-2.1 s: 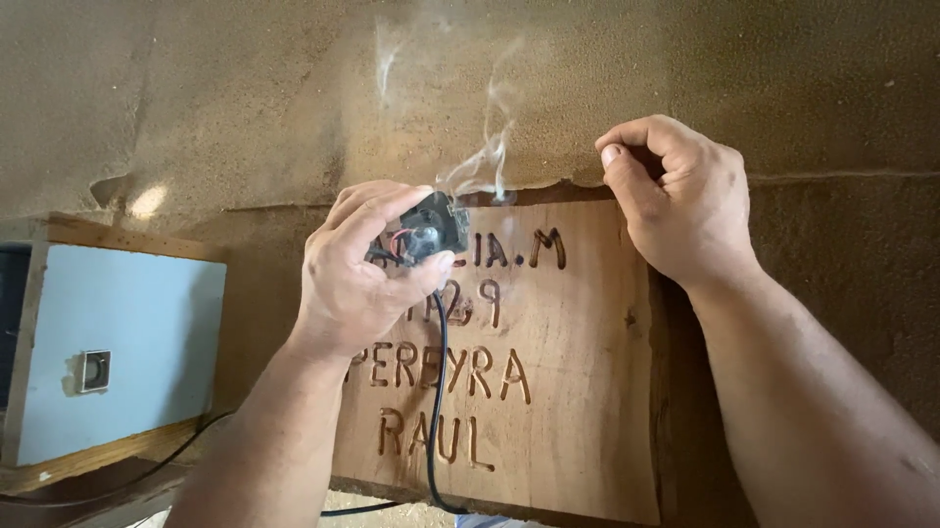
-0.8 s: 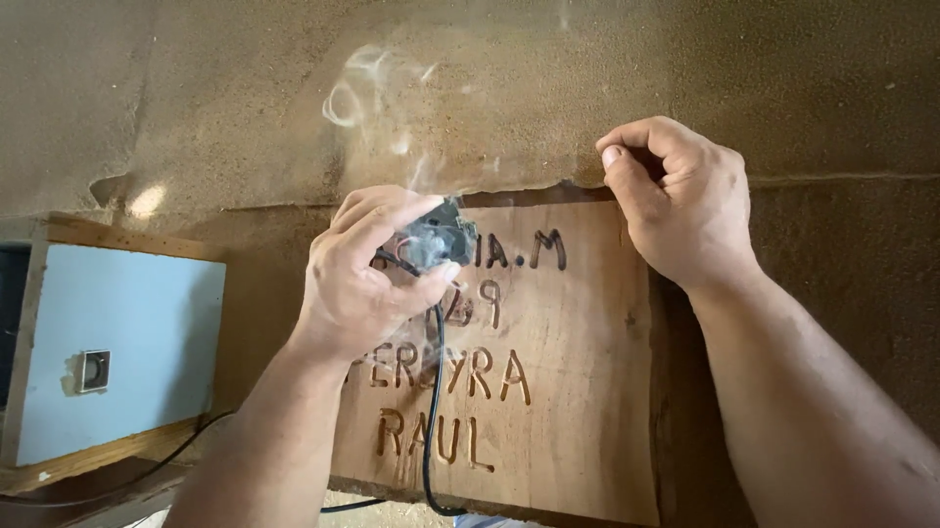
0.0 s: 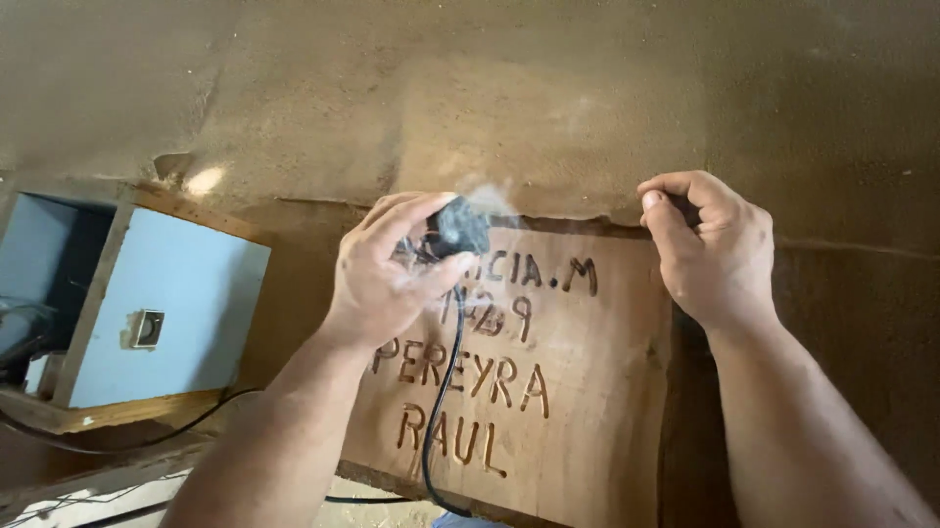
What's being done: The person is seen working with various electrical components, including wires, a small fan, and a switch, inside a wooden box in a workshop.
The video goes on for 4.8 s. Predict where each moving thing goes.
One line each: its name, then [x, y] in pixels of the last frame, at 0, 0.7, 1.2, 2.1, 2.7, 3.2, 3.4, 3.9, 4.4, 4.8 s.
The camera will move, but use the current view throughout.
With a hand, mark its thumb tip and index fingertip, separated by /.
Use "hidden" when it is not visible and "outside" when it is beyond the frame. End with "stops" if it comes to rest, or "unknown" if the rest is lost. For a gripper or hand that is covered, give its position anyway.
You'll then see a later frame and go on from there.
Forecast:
black corded wood-burning tool: [457, 232] [463, 234] [469, 240] [466, 244] [460, 233] [417, 232] [421, 236] [428, 237] [435, 241] [439, 249]
left hand: [465, 259]/[447, 197] [478, 258]/[461, 202] [478, 265]/[465, 210] [479, 266]/[468, 210] [469, 255]/[451, 200] [432, 257]/[408, 200] [434, 259]/[413, 201] [442, 261]/[421, 202] [451, 262]/[428, 208] [452, 268]/[433, 214]

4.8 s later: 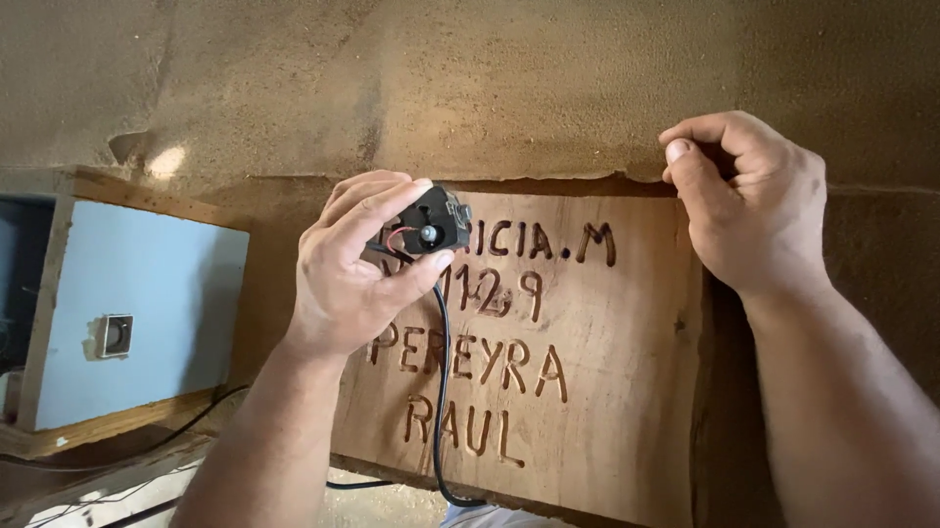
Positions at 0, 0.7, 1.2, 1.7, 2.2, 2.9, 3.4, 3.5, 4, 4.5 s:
black corded wood-burning tool: [432, 226] [433, 223] [440, 209] [449, 209] [450, 218] [448, 225] [452, 232] [453, 232] [445, 223] [449, 214]
left hand: [448, 246]/[422, 185] [448, 244]/[424, 183] [453, 230]/[426, 170] [463, 233]/[437, 171] [463, 240]/[438, 178] [465, 246]/[440, 188] [465, 254]/[446, 193] [467, 254]/[443, 193] [461, 243]/[434, 181] [465, 242]/[433, 175]

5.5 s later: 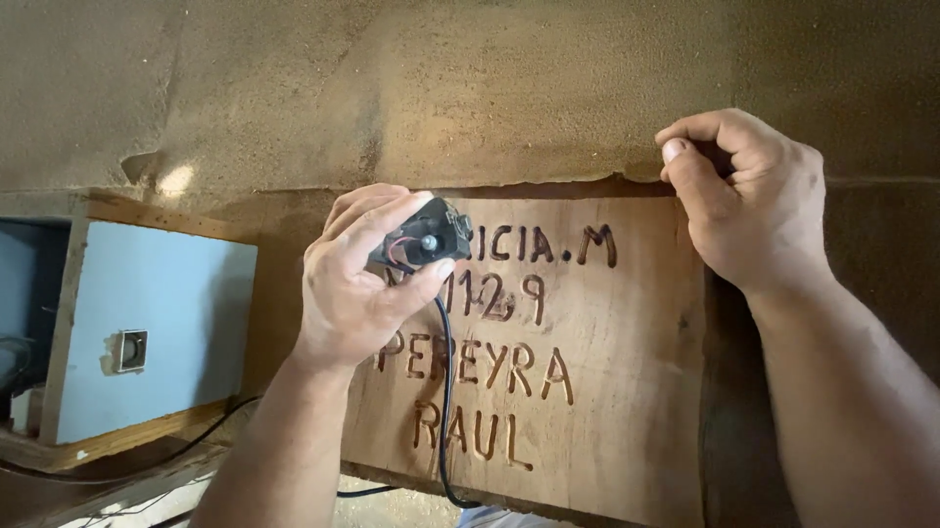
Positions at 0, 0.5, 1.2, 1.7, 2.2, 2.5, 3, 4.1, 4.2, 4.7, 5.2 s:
black corded wood-burning tool: [432, 236] [388, 217] [404, 208] [400, 209] [389, 208] [400, 210] [412, 213] [392, 215] [394, 219] [409, 227] [413, 230]
left hand: [450, 260]/[422, 199] [405, 240]/[372, 182] [421, 233]/[387, 173] [420, 232]/[382, 175] [413, 229]/[367, 174] [422, 226]/[379, 176] [433, 235]/[394, 178] [404, 241]/[365, 186] [408, 243]/[372, 189] [420, 248]/[386, 196] [428, 248]/[394, 200]

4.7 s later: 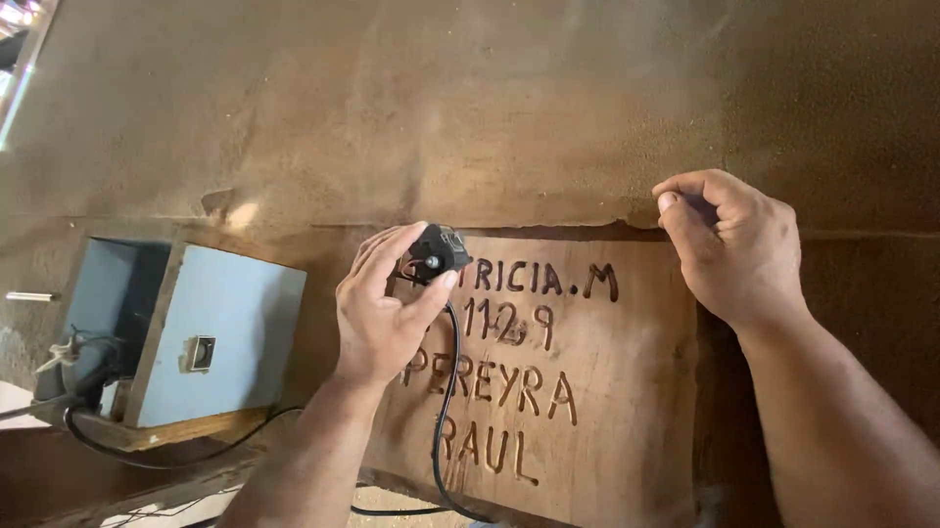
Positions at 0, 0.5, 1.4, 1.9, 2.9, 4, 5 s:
black corded wood-burning tool: [436, 255] [440, 257] [447, 255] [447, 257] [416, 251] [427, 264] [421, 247]
left hand: [445, 273]/[420, 229] [451, 273]/[426, 232] [460, 271]/[433, 226] [459, 273]/[432, 230] [429, 269]/[395, 228] [440, 280]/[410, 238] [435, 267]/[401, 223]

